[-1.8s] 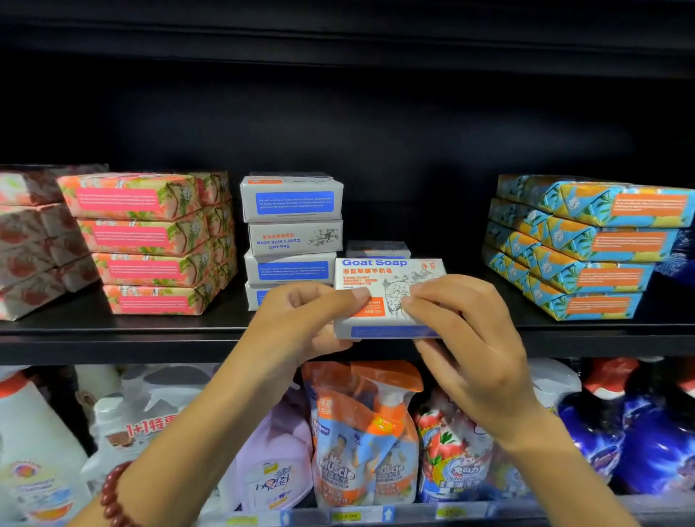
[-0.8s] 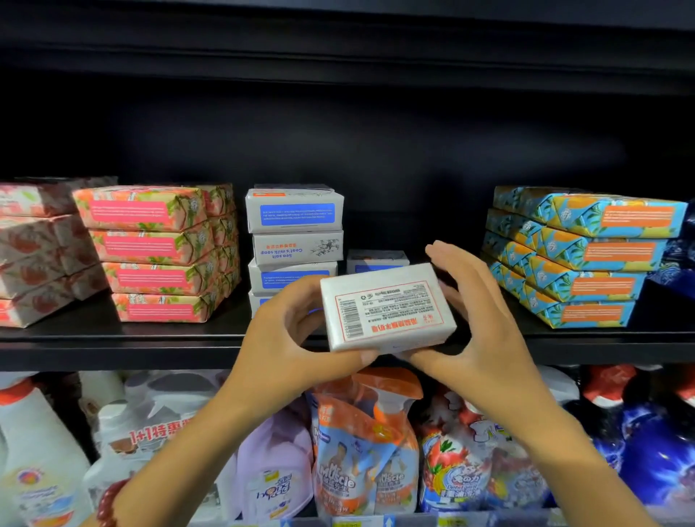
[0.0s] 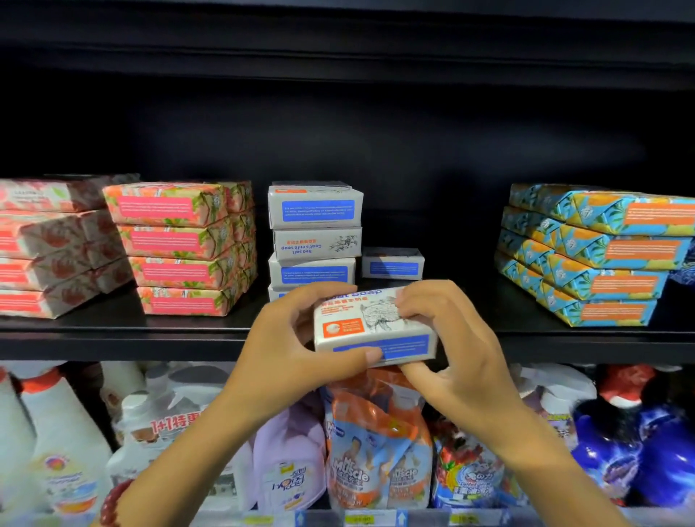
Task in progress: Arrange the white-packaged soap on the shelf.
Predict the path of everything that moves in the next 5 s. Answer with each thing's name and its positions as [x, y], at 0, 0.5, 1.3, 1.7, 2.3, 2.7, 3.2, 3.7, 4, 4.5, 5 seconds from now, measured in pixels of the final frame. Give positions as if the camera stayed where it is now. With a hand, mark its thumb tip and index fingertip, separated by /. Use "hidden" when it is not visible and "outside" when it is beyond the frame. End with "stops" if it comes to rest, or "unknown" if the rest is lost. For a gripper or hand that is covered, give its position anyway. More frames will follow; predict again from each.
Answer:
white Goat Soap box: [375, 326] [315, 319] [317, 304] [312, 299] stops
white Goat Soap box: [392, 264] [392, 264] [392, 264] [392, 264] [414, 297] [427, 300] [452, 289] [488, 268] [473, 256] [463, 254] [452, 267]
left hand: [375, 364]/[362, 297] [320, 343]/[306, 293] [311, 316]/[305, 291] [380, 344]/[365, 328] [380, 339]/[373, 333] [386, 336]/[373, 320] [447, 304]/[408, 275] [473, 292]/[437, 248] [454, 305]/[432, 237] [450, 294]/[424, 239] [440, 304]/[424, 243]
right hand: [393, 341]/[399, 306] [393, 351]/[397, 330] [395, 343]/[397, 327] [384, 285]/[394, 243] [407, 307]/[419, 284] [410, 327]/[423, 268] [431, 329]/[446, 229] [479, 288]/[488, 253] [456, 307]/[472, 212] [446, 281]/[465, 247] [446, 309]/[445, 238]

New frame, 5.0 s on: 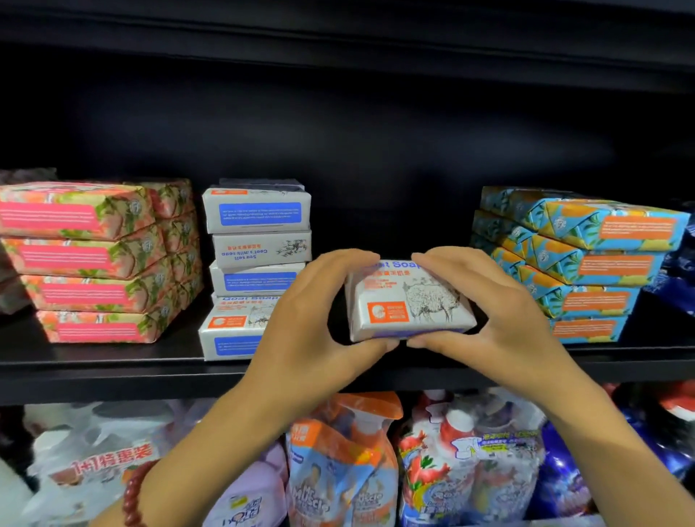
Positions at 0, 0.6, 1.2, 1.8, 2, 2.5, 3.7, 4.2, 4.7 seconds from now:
white Goat Soap box: [241, 329] [241, 329] [241, 329] [247, 334] [272, 333] [329, 330] [349, 264] [352, 263] [370, 274]
white Goat Soap box: [408, 300] [375, 307] [352, 286] [349, 295] stops
white Goat Soap box: [257, 211] [257, 211] [257, 211] [257, 211] [257, 211] [257, 211] [269, 338] [285, 339] [376, 229]
left hand: [399, 333]/[382, 259] [376, 370]/[367, 356] [347, 369]/[338, 360] [236, 360]/[200, 356] [241, 365]/[209, 352] [282, 219]/[253, 164] [297, 367]/[263, 308] [311, 368]/[277, 308] [390, 263]/[358, 200]
right hand: [407, 338]/[407, 252] [370, 321]/[374, 269] [354, 283]/[356, 255] [263, 353]/[264, 308] [270, 352]/[283, 290] [320, 359]/[334, 286] [341, 280]/[349, 239] [346, 282]/[354, 228] [370, 365]/[371, 324]

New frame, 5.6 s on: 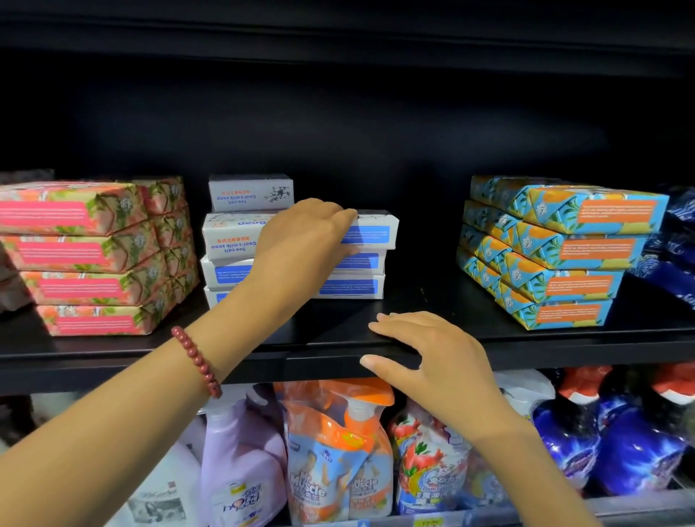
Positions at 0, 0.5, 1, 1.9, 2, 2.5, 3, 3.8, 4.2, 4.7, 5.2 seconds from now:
white Goat Soap box: [358, 230] [338, 226] stops
white Goat Soap box: [239, 236] [239, 236] [230, 235] [306, 249] [338, 267] [398, 265] [343, 197] [351, 194] stops
white Goat Soap box: [229, 272] [229, 272] [229, 272] [229, 272] [227, 266] [253, 264] [258, 290] [361, 304] [351, 307] [348, 294] [321, 295]
left hand: [361, 231]/[357, 193] [325, 266]/[312, 236] [257, 358]/[238, 336] [250, 297]/[223, 261] [273, 279]/[250, 236] [299, 285]/[266, 245] [307, 317]/[275, 263] [404, 331]/[353, 302] [352, 321]/[349, 302] [336, 315]/[340, 298] [305, 305]/[292, 302]
right hand: [357, 356]/[358, 313] [357, 355]/[357, 315] [227, 258]/[243, 213] [287, 288]/[309, 216] [310, 309]/[338, 239] [366, 304]/[392, 236] [318, 209]/[335, 163] [410, 322]/[415, 308] [417, 348]/[417, 324] [418, 348]/[416, 324] [380, 330]/[387, 289]

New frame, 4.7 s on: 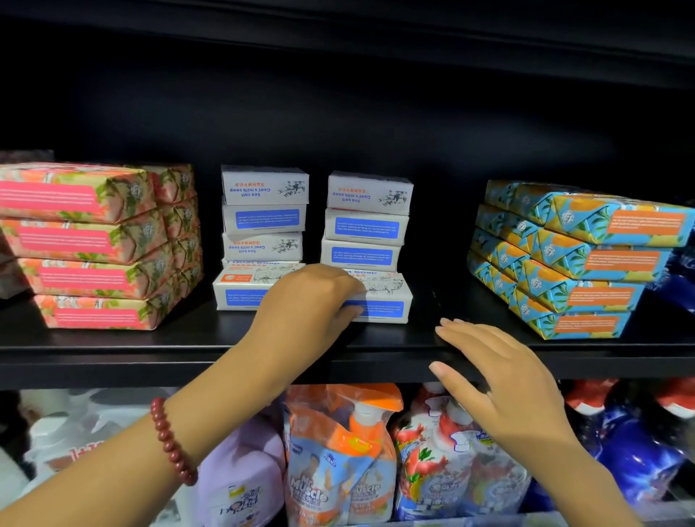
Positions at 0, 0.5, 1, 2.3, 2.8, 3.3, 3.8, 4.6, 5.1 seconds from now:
white Goat Soap box: [370, 297] [353, 303] stops
white Goat Soap box: [252, 287] [252, 287] [240, 291] [392, 280] [396, 260] [358, 263] [355, 273] stops
white Goat Soap box: [265, 186] [265, 186] [265, 186] [275, 186] [279, 199] [263, 257] [340, 222] [376, 235] [358, 238]
left hand: [348, 317]/[354, 299] [322, 306]/[306, 302] [249, 349]/[235, 337] [294, 206]/[282, 156] [279, 222]/[260, 190] [274, 276]/[251, 248] [348, 247]/[331, 204] [386, 254]/[372, 217] [258, 343]/[252, 319]
right hand: [438, 355]/[431, 329] [401, 335]/[406, 292] [246, 290]/[270, 292] [373, 305]/[388, 240] [378, 285]/[390, 221] [346, 285]/[346, 240] [401, 294]/[409, 264] [421, 348]/[414, 323] [294, 269]/[295, 246]

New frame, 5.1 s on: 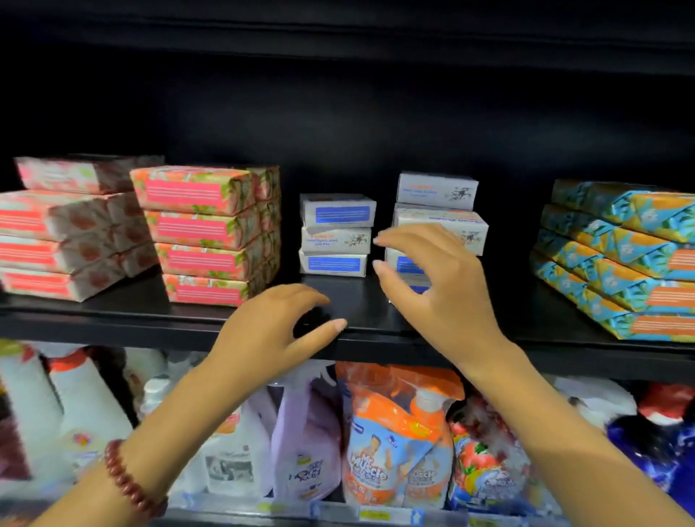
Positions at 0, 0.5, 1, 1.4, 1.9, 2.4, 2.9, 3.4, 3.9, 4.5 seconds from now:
white Goat Soap box: [338, 211] [334, 209] [314, 210] [411, 253] [504, 287] [518, 195] [441, 205] [446, 199] stops
white Goat Soap box: [336, 239] [336, 239] [336, 239] [336, 239] [345, 238] [336, 251] [354, 281] [410, 305] [462, 313] [457, 303]
left hand: [345, 323]/[330, 304] [325, 338]/[319, 314] [327, 339]/[320, 317] [341, 298]/[326, 272] [348, 259]/[340, 222] [332, 275]/[321, 251] [348, 296]/[334, 270] [403, 315]/[398, 280] [459, 336]/[442, 304] [446, 323]/[443, 291]
right hand: [380, 258]/[379, 238] [332, 224]/[328, 199] [310, 227]/[320, 198] [398, 252]/[409, 225] [492, 293]/[498, 260] [514, 202]/[528, 178] [421, 217]/[444, 185] [468, 211]/[475, 182] [500, 349]/[491, 317] [498, 359]/[493, 317]

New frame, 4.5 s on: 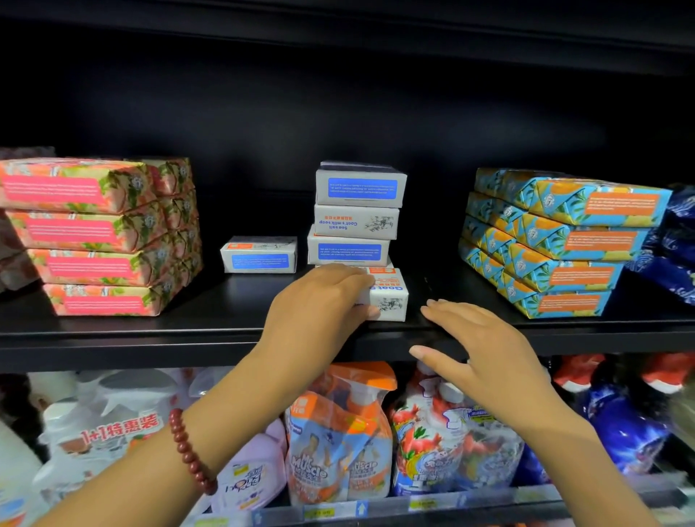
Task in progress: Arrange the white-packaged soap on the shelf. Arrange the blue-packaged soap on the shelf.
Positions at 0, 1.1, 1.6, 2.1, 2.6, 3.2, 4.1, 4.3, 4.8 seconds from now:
white Goat Soap box: [371, 294] [355, 297] stops
white Goat Soap box: [260, 255] [263, 263] [247, 284] [370, 252] [362, 262] [344, 260] stops
blue and orange Goat Soap box: [592, 202] [592, 202] [592, 202] [592, 202] [592, 202] [592, 202] [558, 252] [535, 273] [533, 295]
left hand: [370, 315]/[367, 283] [284, 273]/[275, 248] [290, 298]/[244, 276] [413, 275]/[348, 252] [382, 280]/[364, 244] [477, 302]/[450, 281] [618, 221]/[561, 283] [580, 274]/[559, 286] [600, 323]/[523, 262]
right hand: [414, 348]/[417, 306] [400, 346]/[417, 315] [401, 345]/[418, 312] [403, 342]/[418, 311] [404, 336]/[416, 311] [598, 219]/[623, 170] [638, 251]/[635, 228] [589, 293]/[609, 250] [581, 310]/[583, 269]

